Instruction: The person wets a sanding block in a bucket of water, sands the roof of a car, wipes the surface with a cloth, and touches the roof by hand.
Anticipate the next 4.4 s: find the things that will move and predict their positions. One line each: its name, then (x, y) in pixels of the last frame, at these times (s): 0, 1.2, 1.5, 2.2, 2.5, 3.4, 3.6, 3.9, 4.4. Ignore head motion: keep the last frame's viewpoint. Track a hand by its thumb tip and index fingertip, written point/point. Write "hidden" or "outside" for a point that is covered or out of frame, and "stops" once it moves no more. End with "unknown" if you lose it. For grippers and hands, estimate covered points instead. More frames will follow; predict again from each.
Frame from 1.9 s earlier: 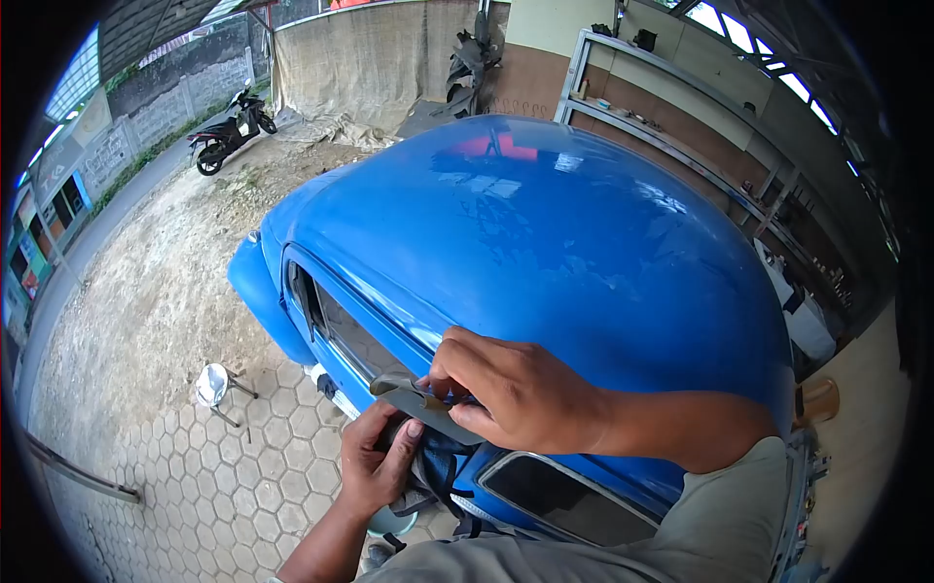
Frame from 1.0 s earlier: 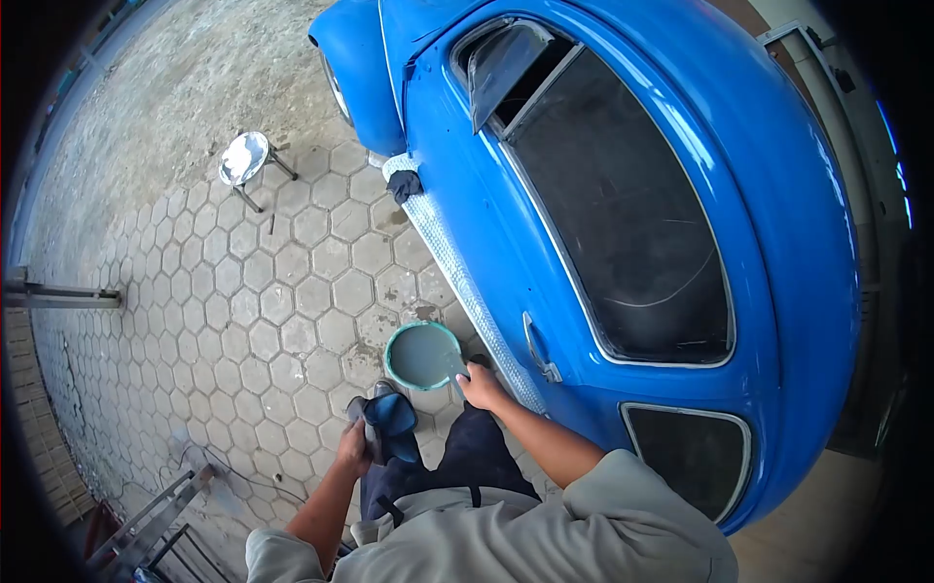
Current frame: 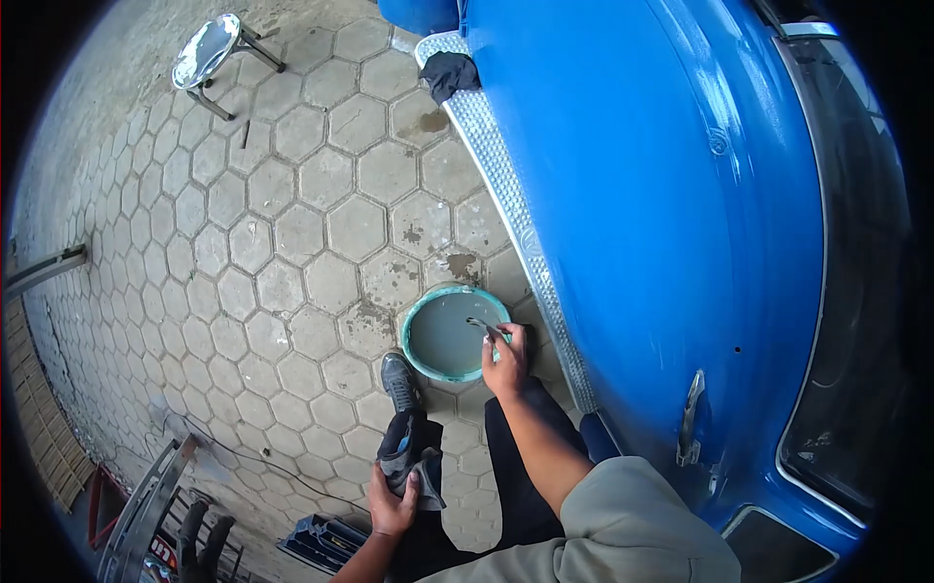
grey sandpaper-wrapped sanding block: (485, 328) (415, 260) (444, 242) (473, 222) (407, 223) (449, 260) (419, 300) hidden hidden
grey microfiber cloth: (413, 461) (411, 465) (413, 463) (407, 468) (405, 464) (385, 403) (349, 436) outside hidden
left hand: (414, 474)/(392, 460) (414, 476)/(389, 460) (414, 472)/(388, 457) (406, 480)/(382, 466) (405, 479)/(382, 464) (362, 408)/(364, 399) (263, 408)/(325, 385) unknown
right hand: (484, 340)/(486, 329) (413, 257)/(410, 261) (440, 232)/(441, 239) (475, 230)/(475, 214) (418, 234)/(410, 215) (416, 258)/(434, 239) (364, 310)/(375, 258) unknown

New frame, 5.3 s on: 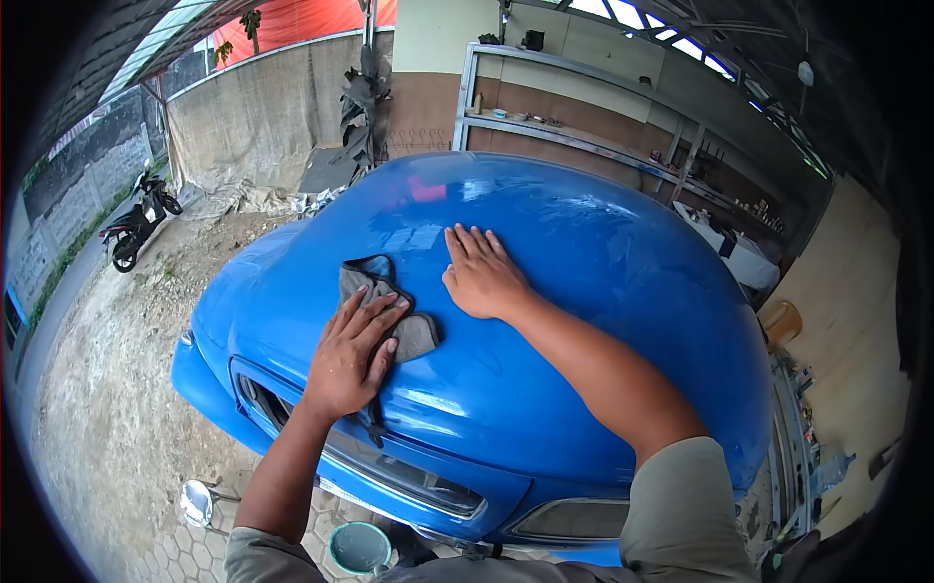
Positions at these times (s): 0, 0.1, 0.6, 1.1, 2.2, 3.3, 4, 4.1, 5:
grey sandpaper-wrapped sanding block: hidden hidden hidden hidden (406, 269) (405, 277) (392, 262) (381, 251) (450, 234)
grey microfiber cloth: (384, 308) (303, 296) (285, 290) (285, 290) (284, 293) (317, 272) (308, 279) (309, 281) (323, 285)
left hand: (390, 343)/(404, 303) (317, 318)/(320, 287) (297, 315)/(296, 281) (296, 315)/(296, 283) (305, 318)/(302, 277) (367, 282)/(380, 254) (368, 282)/(369, 277) (368, 282)/(368, 279) (330, 317)/(334, 272)
right hand: (448, 267)/(455, 230) (461, 249)/(466, 219) (413, 222)/(420, 199) (370, 253)/(365, 226) (431, 287)/(403, 261) (421, 293)/(406, 250) (390, 247)/(394, 228) (377, 231)/(383, 216) (443, 260)/(431, 231)

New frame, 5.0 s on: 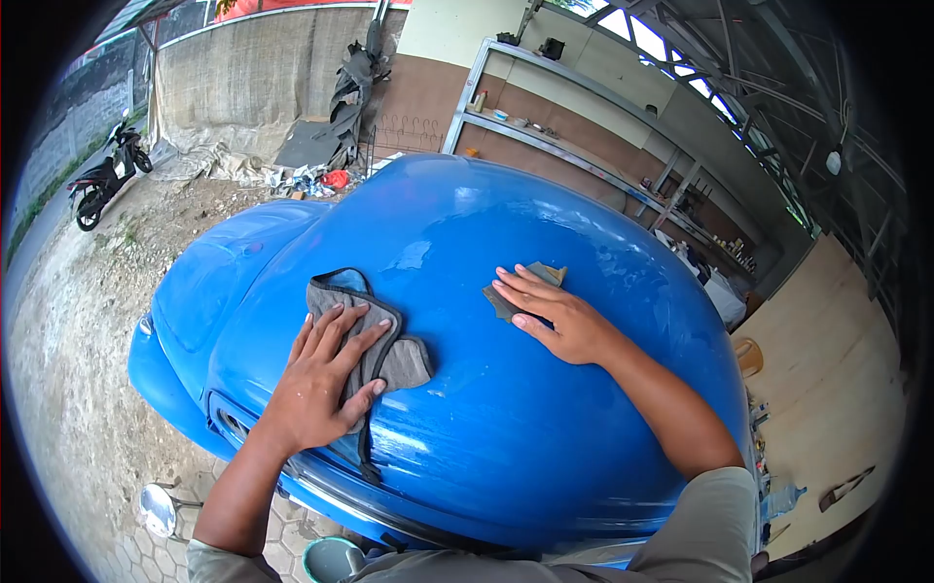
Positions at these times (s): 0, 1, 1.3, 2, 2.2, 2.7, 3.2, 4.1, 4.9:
grey sandpaper-wrapped sanding block: (522, 290) (564, 223) (515, 220) (516, 205) (407, 258) (452, 241) (507, 191) (392, 314) (423, 321)
grey microfiber cloth: (366, 343) (360, 333) (359, 332) (354, 335) (356, 335) (347, 340) (344, 330) (347, 334) (349, 337)
left hand: (377, 386)/(382, 325) (369, 387)/(365, 336) (369, 388)/(365, 337) (362, 393)/(362, 336) (365, 383)/(358, 334) (363, 359)/(340, 294) (355, 344)/(346, 280) (356, 335)/(345, 285) (356, 344)/(350, 293)
right hand: (513, 321)/(497, 280) (563, 223)/(556, 205) (511, 225)/(500, 206) (509, 206)/(505, 194) (402, 283)/(378, 256) (442, 261)/(425, 234) (491, 194)/(492, 181) (392, 356)/(355, 317) (429, 342)/(393, 306)

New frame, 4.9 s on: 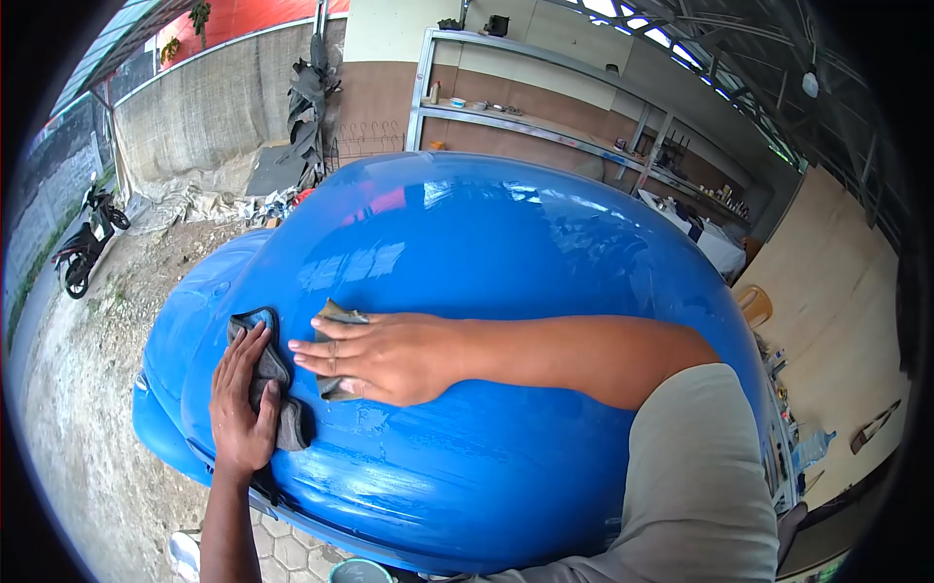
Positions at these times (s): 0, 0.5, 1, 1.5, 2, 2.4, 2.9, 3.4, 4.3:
grey sandpaper-wrapped sanding block: (340, 350) (502, 196) (425, 242) (423, 246) (548, 199) (384, 344) (580, 205) (381, 411) (418, 331)
grey microfiber cloth: (269, 379) (276, 402) (289, 404) stops
left hand: (276, 386)/(263, 333) (296, 414)/(268, 354) (306, 419)/(278, 359) (307, 417)/(279, 359) (310, 414)/(280, 359) (302, 416)/(280, 363) stops
right hand: (347, 373)/(309, 338) (488, 204)/(482, 186) (420, 263)/(394, 239) (418, 271)/(392, 244) (540, 204)/(529, 187) (394, 382)/(344, 357) (566, 207)/(560, 192) (407, 430)/(346, 413) (430, 363)/(382, 336)

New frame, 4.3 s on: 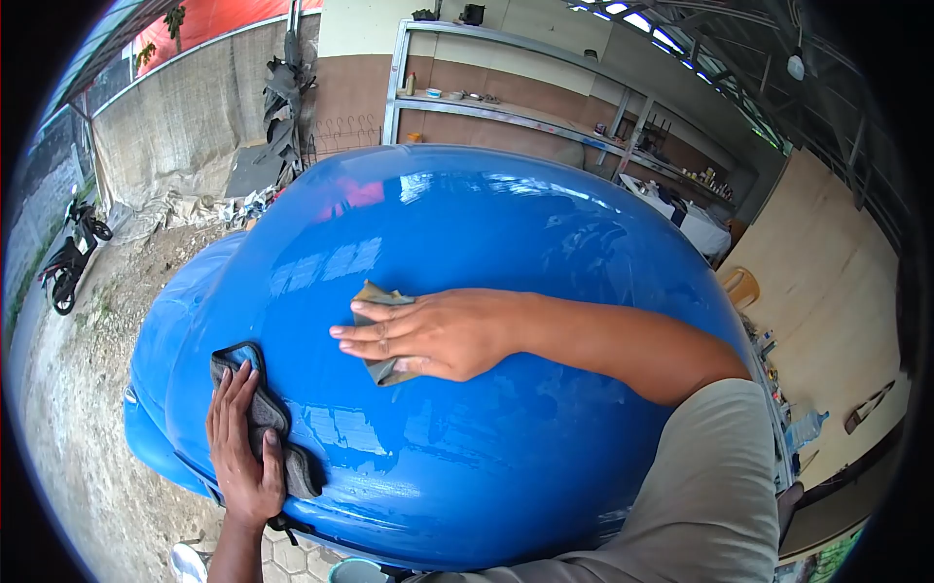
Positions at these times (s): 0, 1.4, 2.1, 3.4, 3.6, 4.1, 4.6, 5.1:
grey sandpaper-wrapped sanding block: (385, 334) (493, 258) (465, 285) (388, 247) (392, 194) (375, 194) (358, 194) hidden
grey microfiber cloth: (263, 420) (263, 428) (257, 425) (243, 442) stops
left hand: (273, 427)/(252, 375) (273, 433)/(252, 380) (254, 427)/(239, 385) (262, 455)/(219, 401) stops
right hand: (399, 366)/(349, 340) (493, 283)/(460, 254) (464, 318)/(426, 285) (385, 271)/(365, 245) (383, 205)/(378, 189) unknown

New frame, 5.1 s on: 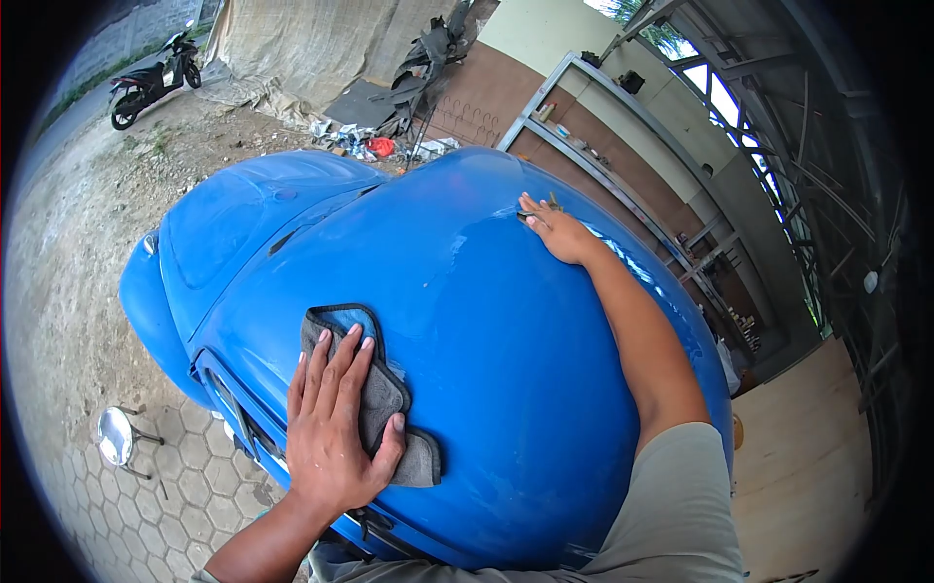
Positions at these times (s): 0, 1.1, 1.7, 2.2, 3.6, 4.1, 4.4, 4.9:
grey sandpaper-wrapped sanding block: hidden hidden (488, 202) (460, 245) (403, 238) (377, 263) (424, 257) (555, 415)
grey microfiber cloth: (372, 394) (373, 393) (369, 395) (296, 333) (287, 333) (290, 331) (294, 334) hidden
left hand: (389, 420)/(364, 342) (388, 420)/(364, 342) (384, 417)/(365, 344) (297, 334)/(274, 282) (300, 351)/(286, 285) (299, 349)/(287, 284) (301, 345)/(291, 286) (299, 342)/(295, 285)

